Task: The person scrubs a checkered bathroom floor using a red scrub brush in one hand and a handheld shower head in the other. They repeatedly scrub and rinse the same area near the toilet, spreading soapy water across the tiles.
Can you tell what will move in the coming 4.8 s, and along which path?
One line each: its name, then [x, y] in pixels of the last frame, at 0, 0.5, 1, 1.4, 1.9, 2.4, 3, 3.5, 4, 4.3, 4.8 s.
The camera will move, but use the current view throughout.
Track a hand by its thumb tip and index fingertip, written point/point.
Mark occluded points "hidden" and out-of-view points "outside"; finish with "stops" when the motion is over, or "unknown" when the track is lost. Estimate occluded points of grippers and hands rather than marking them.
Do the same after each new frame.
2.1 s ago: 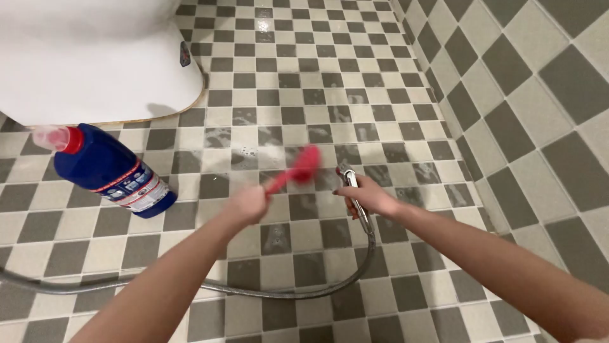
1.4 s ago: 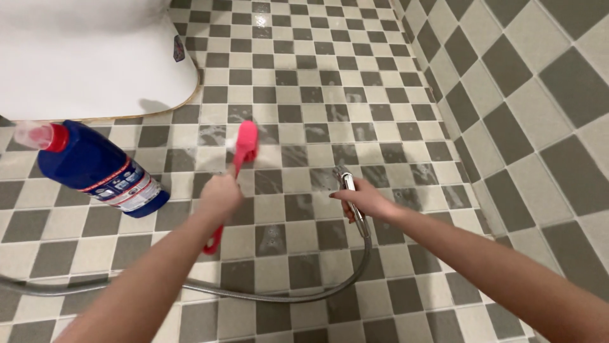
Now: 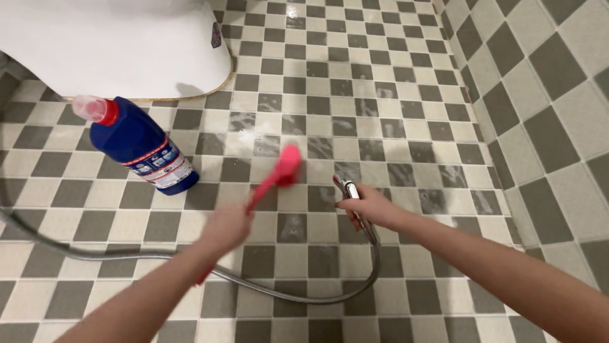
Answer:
red scrub brush: [259, 195] [256, 205] [228, 211] [232, 223] [213, 183] [204, 178] [202, 178] [216, 194] [264, 189] [244, 174] [255, 158]
chrome handheld shower head with hose: [353, 196] [346, 196] [340, 193] [342, 195] [328, 195] [319, 194] [317, 196] [330, 196] [342, 195] [345, 192] [355, 193]
left hand: [252, 219]/[252, 209] [249, 230]/[251, 215] [224, 238]/[224, 225] [226, 248]/[225, 222] [205, 215]/[207, 189] [197, 203]/[197, 180] [196, 200]/[196, 181] [214, 218]/[215, 199] [255, 219]/[262, 196] [237, 199]/[238, 180] [247, 180]/[250, 163]
right hand: [337, 207]/[347, 214] [331, 209]/[342, 214] [328, 209]/[337, 216] [330, 206]/[333, 206] [314, 212]/[325, 221] [306, 212]/[320, 219] [303, 212]/[318, 220] [316, 213]/[329, 223] [326, 210]/[337, 218] [330, 206]/[341, 215] [338, 203]/[348, 214]

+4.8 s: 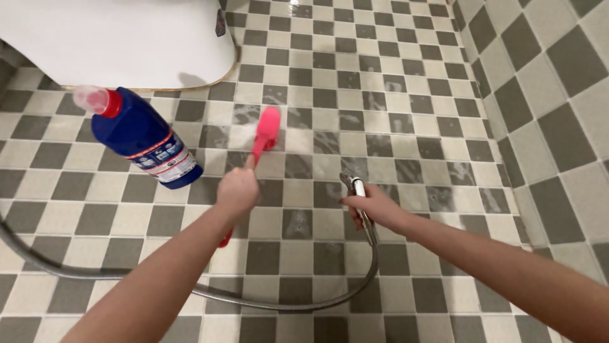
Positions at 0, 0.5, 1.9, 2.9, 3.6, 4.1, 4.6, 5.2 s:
red scrub brush: [256, 153] [263, 157] [336, 167] [304, 148] [326, 164] [320, 153] [324, 152] [331, 153]
chrome handheld shower head with hose: [359, 192] [365, 197] [425, 200] [419, 206] stops
left hand: [247, 176]/[250, 159] [250, 176]/[250, 185] [328, 196]/[318, 201] [296, 178]/[299, 162] [309, 193]/[306, 199] [308, 176]/[312, 160] [313, 174]/[317, 156] [317, 174]/[321, 162]
right hand: [342, 203]/[352, 215] [347, 208]/[357, 221] [400, 204]/[408, 218] [396, 206]/[403, 220] [399, 206]/[405, 222] [401, 206]/[405, 222] [397, 211]/[403, 225] [400, 211]/[407, 225]

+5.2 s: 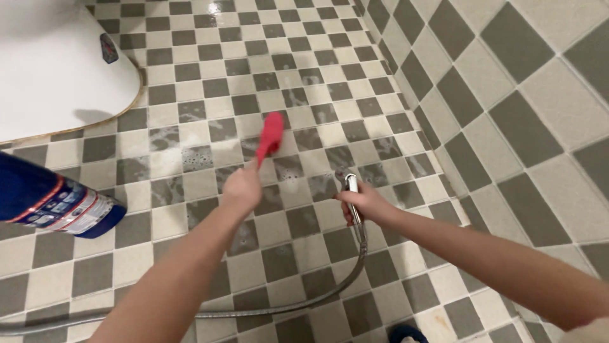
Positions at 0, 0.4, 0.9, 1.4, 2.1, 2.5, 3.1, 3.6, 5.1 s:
red scrub brush: [261, 156] [294, 178] [301, 181] [313, 178] [323, 195] [316, 200] [312, 200] [324, 195] [378, 138]
chrome handheld shower head with hose: [351, 191] [342, 191] [341, 192] [324, 193] [327, 184] [322, 183] [318, 185] [324, 185] [284, 186]
left hand: [251, 180]/[254, 167] [293, 195]/[291, 177] [311, 198]/[321, 190] [319, 188]/[316, 202] [330, 185]/[332, 199] [335, 202]/[329, 206] [335, 204]/[329, 207] [334, 201]/[327, 201] [298, 202]/[277, 213]
right hand: [333, 197]/[342, 208] [324, 198]/[331, 213] [332, 189]/[326, 200] [313, 188]/[301, 196] [321, 158]/[319, 172] [311, 174]/[314, 175] [316, 228]/[316, 211] [333, 218]/[331, 206] [384, 159]/[391, 140]

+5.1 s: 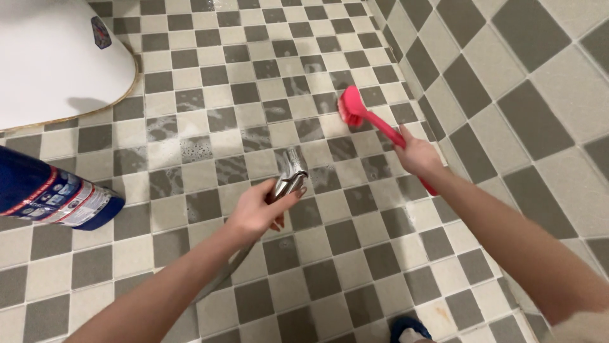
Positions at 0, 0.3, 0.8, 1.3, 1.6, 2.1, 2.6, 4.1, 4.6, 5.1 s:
red scrub brush: [383, 128] [339, 154] [366, 141] [364, 128] [300, 177] [289, 174] [285, 148] [292, 104] [265, 118] [232, 142]
chrome handheld shower head with hose: [288, 178] [283, 174] [272, 174] [263, 173] [257, 170] [233, 167] [217, 166] [199, 166] [199, 167] [187, 168]
left hand: [303, 194]/[281, 206] [287, 185]/[280, 203] [277, 185]/[275, 199] [275, 178]/[265, 198] [266, 174]/[255, 199] [242, 176]/[237, 198] [224, 175]/[222, 198] [207, 171]/[205, 191] [207, 174]/[204, 195] [198, 170]/[195, 196]
right hand: [390, 150]/[397, 130] [348, 180]/[343, 157] [375, 165]/[383, 166] [363, 158]/[365, 137] [322, 204]/[310, 182] [309, 200]/[298, 181] [298, 178]/[294, 170] [299, 128]/[297, 111] [278, 143]/[281, 132] [252, 167]/[246, 153]

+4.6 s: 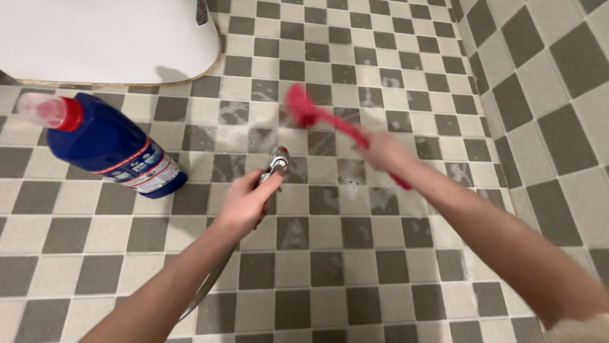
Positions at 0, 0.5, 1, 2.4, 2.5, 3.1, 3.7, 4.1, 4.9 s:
red scrub brush: [344, 129] [304, 145] [280, 138] [228, 117] [240, 105] [265, 94] [315, 101] [323, 124] [362, 208]
chrome handheld shower head with hose: [275, 166] [263, 164] [245, 158] [226, 157] [229, 158] [224, 159] [229, 158] [242, 164] [286, 175]
left hand: [282, 175]/[272, 194] [274, 169]/[263, 193] [257, 161]/[250, 185] [239, 161]/[233, 184] [242, 161]/[235, 184] [236, 162]/[232, 185] [241, 162]/[238, 186] [253, 168]/[244, 190] [297, 185]/[289, 201]
right hand: [352, 157]/[354, 146] [319, 175]/[313, 159] [296, 165]/[289, 144] [243, 134]/[236, 115] [253, 133]/[249, 119] [270, 113]/[268, 92] [315, 129]/[317, 110] [326, 156]/[332, 149] [386, 239]/[371, 214]

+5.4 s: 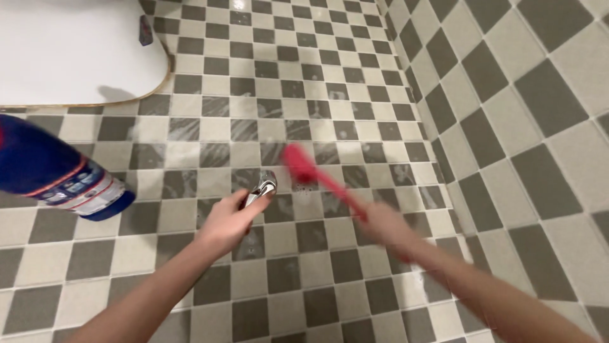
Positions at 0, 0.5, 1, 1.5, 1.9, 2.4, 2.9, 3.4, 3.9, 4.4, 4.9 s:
red scrub brush: [344, 196] [385, 176] [403, 184] [399, 190] [351, 227] [362, 205] [392, 181] [407, 182] [403, 185] [387, 200] [386, 201]
chrome handheld shower head with hose: [262, 190] [282, 190] [291, 194] [289, 196] [290, 197] [289, 196] [288, 198] [290, 199] [291, 197] [317, 190] [322, 190]
left hand: [272, 198]/[259, 216] [291, 201]/[275, 218] [302, 202]/[281, 222] [299, 205]/[282, 222] [300, 207]/[282, 225] [299, 206]/[278, 226] [299, 210]/[280, 227] [297, 210]/[284, 227] [302, 206]/[284, 225] [327, 196]/[307, 211] [330, 201]/[310, 214]
right hand: [355, 231]/[350, 209] [387, 209]/[395, 209] [385, 230]/[386, 221] [387, 224]/[385, 207] [369, 258]/[358, 229] [369, 237]/[368, 229] [389, 208]/[390, 196] [405, 209]/[407, 188] [393, 211]/[409, 218] [393, 232]/[388, 206] [394, 234]/[389, 208]

